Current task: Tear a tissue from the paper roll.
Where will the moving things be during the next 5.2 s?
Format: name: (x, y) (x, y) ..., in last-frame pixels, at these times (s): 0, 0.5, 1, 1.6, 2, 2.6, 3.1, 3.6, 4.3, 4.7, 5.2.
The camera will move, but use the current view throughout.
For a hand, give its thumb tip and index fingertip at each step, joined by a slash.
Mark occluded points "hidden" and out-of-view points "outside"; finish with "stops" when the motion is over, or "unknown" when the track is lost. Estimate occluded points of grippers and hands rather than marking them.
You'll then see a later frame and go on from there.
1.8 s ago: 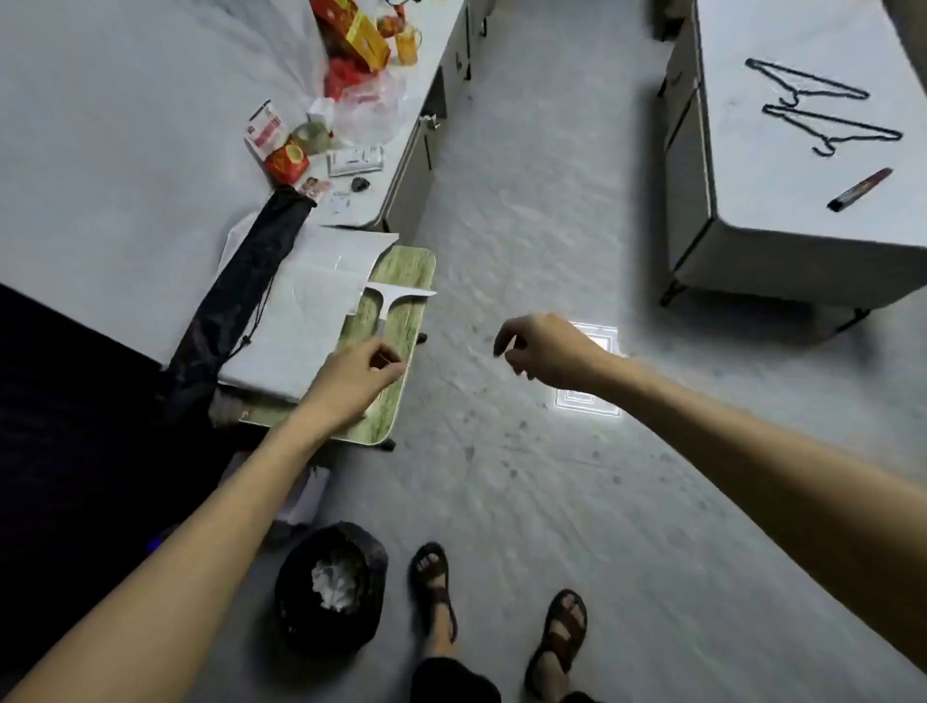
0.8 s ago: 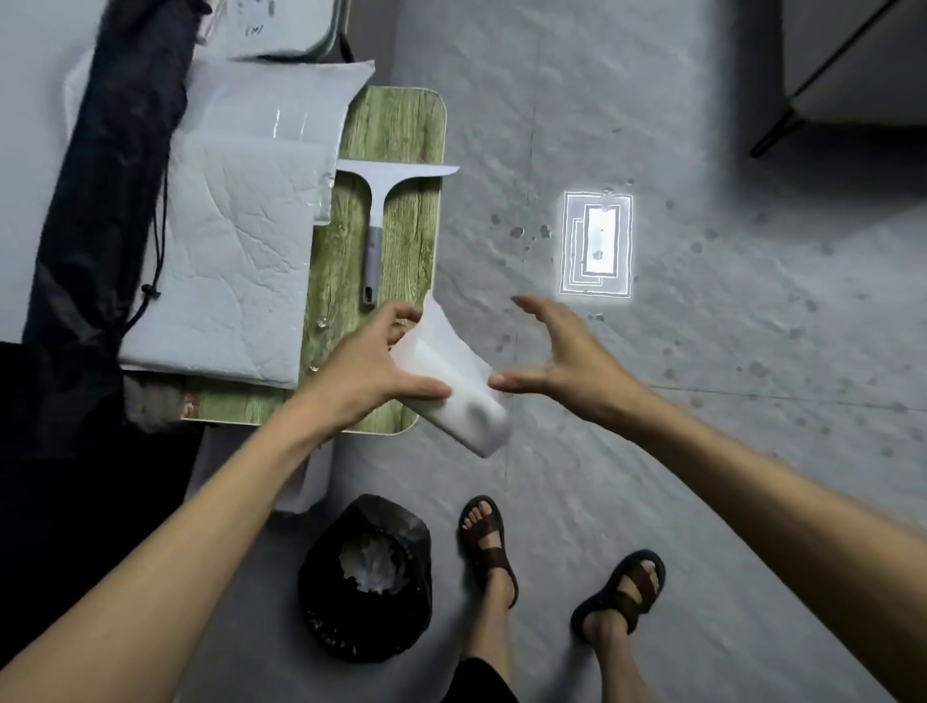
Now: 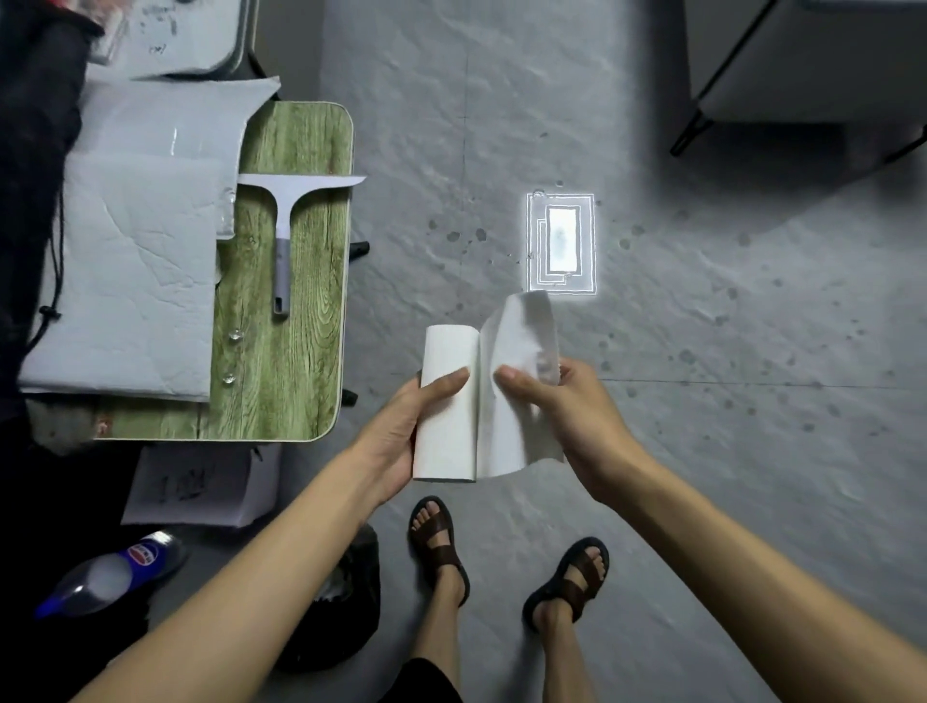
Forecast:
white paper roll: (448, 403) (410, 355) (443, 339) (432, 336) (410, 337) (450, 317) (415, 332) (417, 367) (364, 313) (292, 253) hidden
white tissue sheet: (519, 394) (540, 353) (490, 396) (544, 401) (541, 388) (497, 375) (520, 374) (509, 359) (490, 354) (531, 349) hidden
left hand: (470, 378)/(478, 373) (449, 355)/(432, 323) (461, 358)/(493, 337) (463, 355)/(458, 329) (448, 359)/(447, 329) (473, 349)/(463, 307) (446, 360)/(448, 320) (460, 359)/(473, 315) (408, 339)/(399, 282) (363, 256)/(374, 195) unknown
right hand: (498, 372)/(494, 375) (604, 339)/(592, 337) (490, 358)/(480, 289) (568, 362)/(578, 367) (617, 372)/(604, 351) (508, 337)/(516, 353) (594, 387)/(584, 391) (534, 386)/(515, 345) (572, 379)/(566, 380) (590, 390)/(533, 339) unknown

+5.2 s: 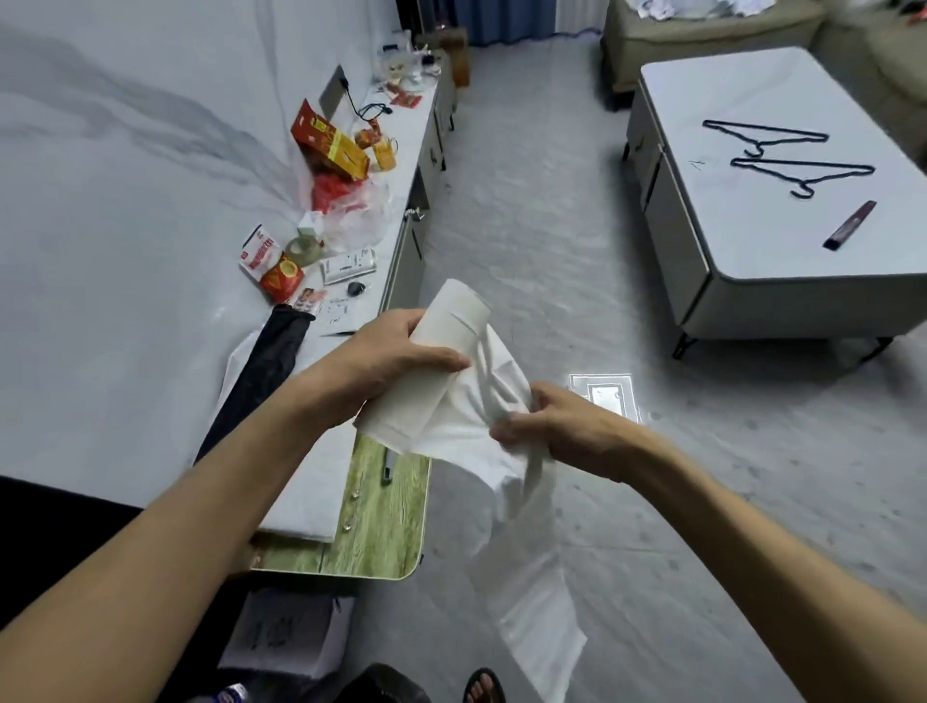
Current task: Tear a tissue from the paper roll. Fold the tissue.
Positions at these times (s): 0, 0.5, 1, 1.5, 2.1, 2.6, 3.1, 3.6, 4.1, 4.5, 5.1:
white paper roll: (426, 370) (359, 382) (349, 478) (366, 528) (367, 530) (369, 532) (369, 532) (369, 532) hidden hidden hidden
white tissue sheet: (521, 515) (540, 501) (494, 453) (463, 461) (493, 430) (577, 408) (678, 529) outside hidden hidden outside
left hand: (470, 364)/(464, 353) (365, 366)/(347, 359) (362, 484)/(343, 469) (383, 536)/(362, 524) (476, 491)/(480, 457) (554, 339)/(570, 346) (599, 342)/(601, 360) outside unknown
right hand: (486, 438)/(476, 427) (488, 445)/(525, 454) (480, 428)/(478, 435) (457, 430)/(458, 431) (497, 365)/(493, 363) (692, 356)/(606, 399) (771, 349)/(772, 367) outside unknown

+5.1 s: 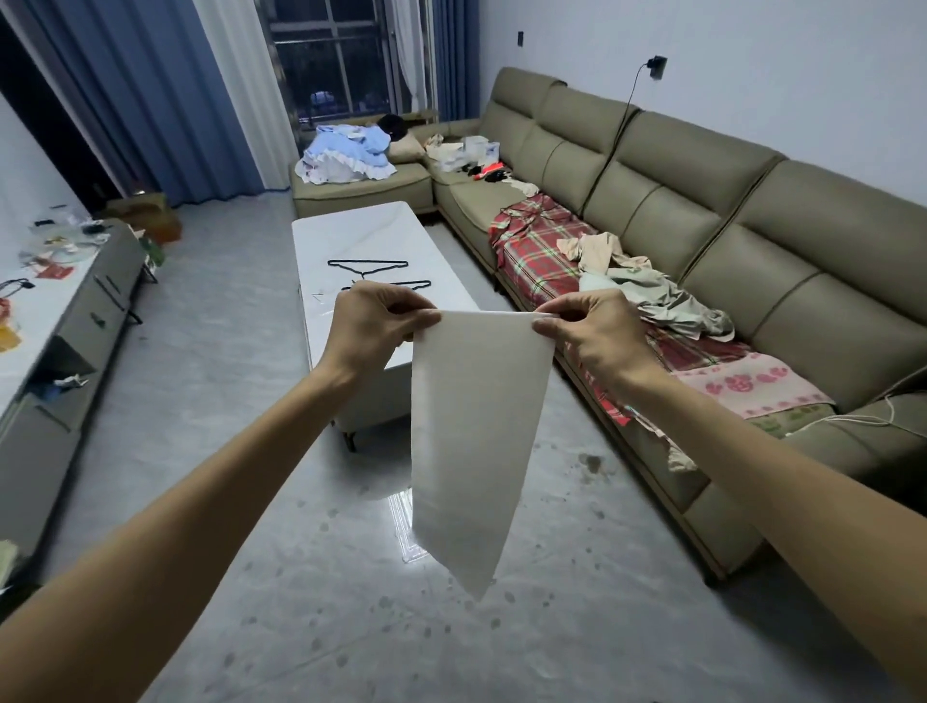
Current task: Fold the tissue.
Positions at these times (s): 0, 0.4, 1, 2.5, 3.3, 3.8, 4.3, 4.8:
white tissue sheet: (475, 435) (628, 385) (637, 320) (630, 327) (638, 321) (644, 311) (652, 311) (630, 360)
left hand: (442, 316)/(442, 309) (572, 283)/(572, 274) (599, 257)/(591, 255) (600, 299)/(573, 282) (616, 290)/(605, 278) (614, 268)/(613, 270) (614, 271)/(609, 280) (611, 342)/(587, 336)
right hand: (536, 322)/(540, 312) (638, 275)/(636, 265) (658, 250)/(659, 246) (660, 291)/(655, 277) (656, 285)/(652, 277) (662, 264)/(662, 266) (659, 285)/(647, 290) (639, 338)/(624, 349)

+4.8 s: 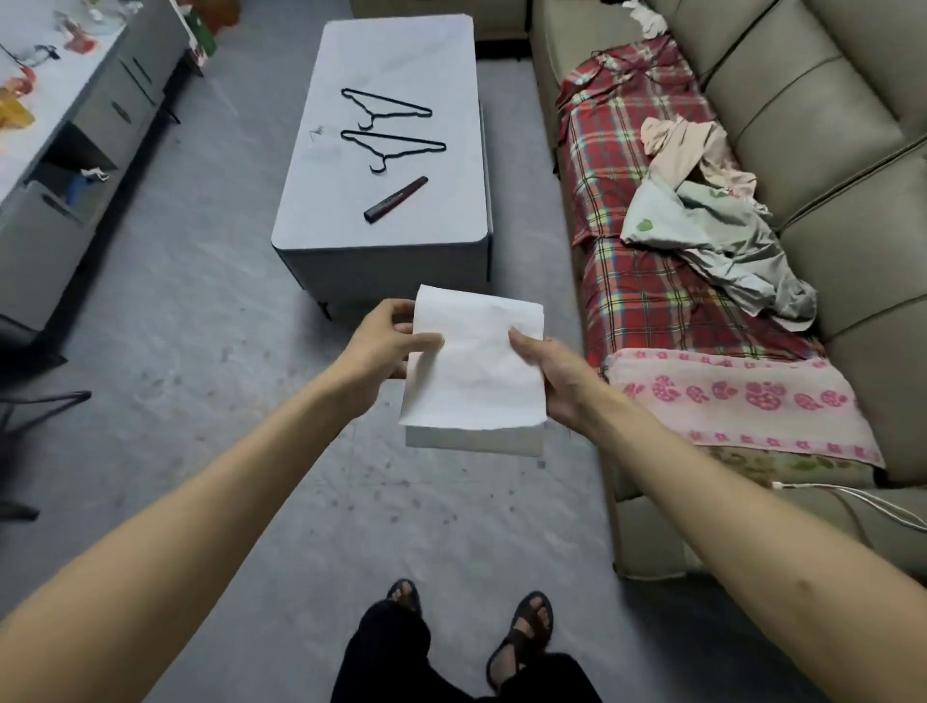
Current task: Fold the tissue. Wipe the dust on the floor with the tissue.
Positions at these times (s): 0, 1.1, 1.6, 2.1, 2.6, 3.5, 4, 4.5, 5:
white tissue sheet: (475, 370) (551, 396) (551, 380) (534, 373) (554, 369) (496, 339) (545, 329) (561, 347) (578, 371)
left hand: (441, 341)/(426, 316) (494, 420)/(491, 412) (491, 395)/(485, 386) (485, 382)/(479, 372) (482, 383)/(479, 374) (481, 374)/(477, 360) stops
right hand: (508, 341)/(490, 346) (559, 397)/(558, 402) (540, 378)/(538, 376) (519, 367)/(519, 367) (532, 361)/(532, 363) (483, 342)/(483, 342) (526, 326)/(526, 324) (551, 342)/(556, 342) (563, 365)/(568, 365)

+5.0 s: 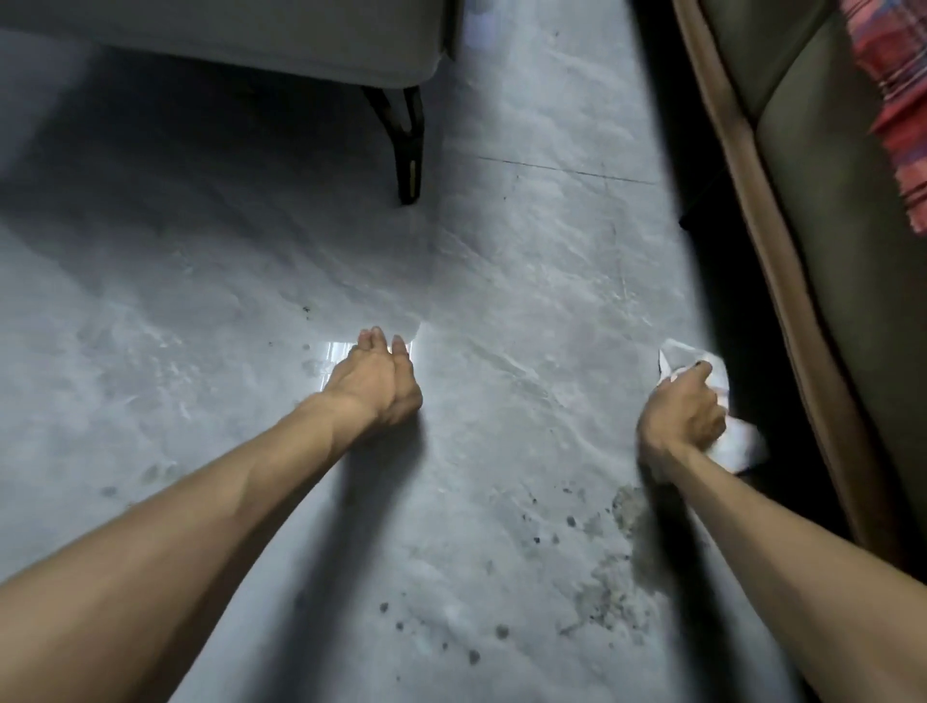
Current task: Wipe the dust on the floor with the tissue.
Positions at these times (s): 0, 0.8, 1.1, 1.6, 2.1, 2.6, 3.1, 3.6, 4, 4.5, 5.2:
white tissue sheet: (713, 403) (233, 314) (439, 297) (330, 291) (283, 348) (306, 322) (412, 274) (371, 289) (225, 317) (387, 384) (298, 492)
left hand: (394, 371)/(393, 340) (139, 396)/(140, 347) (139, 398)/(143, 354) (138, 394)/(142, 355) (136, 394)/(139, 355) (135, 396)/(140, 356) (133, 397)/(135, 357) (142, 399)/(140, 356) (143, 399)/(145, 355) (164, 398)/(165, 377) (178, 449)/(197, 405)
right hand: (659, 378)/(670, 378) (220, 347)/(212, 322) (403, 287)/(409, 273) (282, 333)/(267, 297) (259, 389)/(223, 365) (302, 327)/(270, 302) (381, 294)/(358, 267) (366, 311)/(345, 281) (217, 353)/(199, 328) (333, 412)/(329, 377) (308, 527)/(266, 496)

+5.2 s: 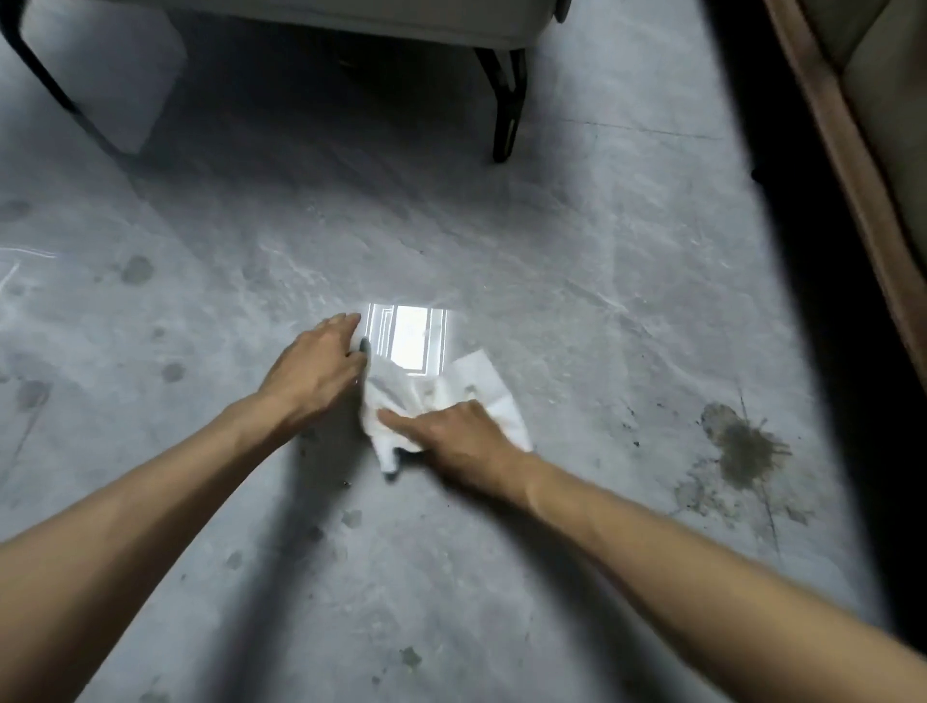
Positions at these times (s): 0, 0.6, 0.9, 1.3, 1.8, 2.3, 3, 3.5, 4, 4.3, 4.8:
white tissue sheet: (439, 399) (664, 326) (795, 380) (621, 452) (662, 463) (663, 466) (639, 460) (670, 471) (685, 458) (708, 427) (701, 440)
left hand: (357, 353)/(360, 323) (545, 389)/(541, 343) (574, 393)/(564, 345) (558, 371)/(555, 348) (539, 399)/(541, 392) (538, 400)/(539, 391) (539, 404)/(539, 395) (570, 416)/(566, 381) (575, 416)/(576, 380) (572, 415)/(568, 384) (577, 418)/(568, 379)
right hand: (449, 427)/(413, 401) (665, 346)/(641, 335) (787, 398)/(777, 370) (623, 483)/(607, 437) (649, 459)/(647, 445) (700, 402)/(658, 405) (628, 445)/(632, 426) (658, 410)/(674, 419) (694, 417)/(708, 420) (736, 384)/(745, 387) (717, 391)/(725, 392)

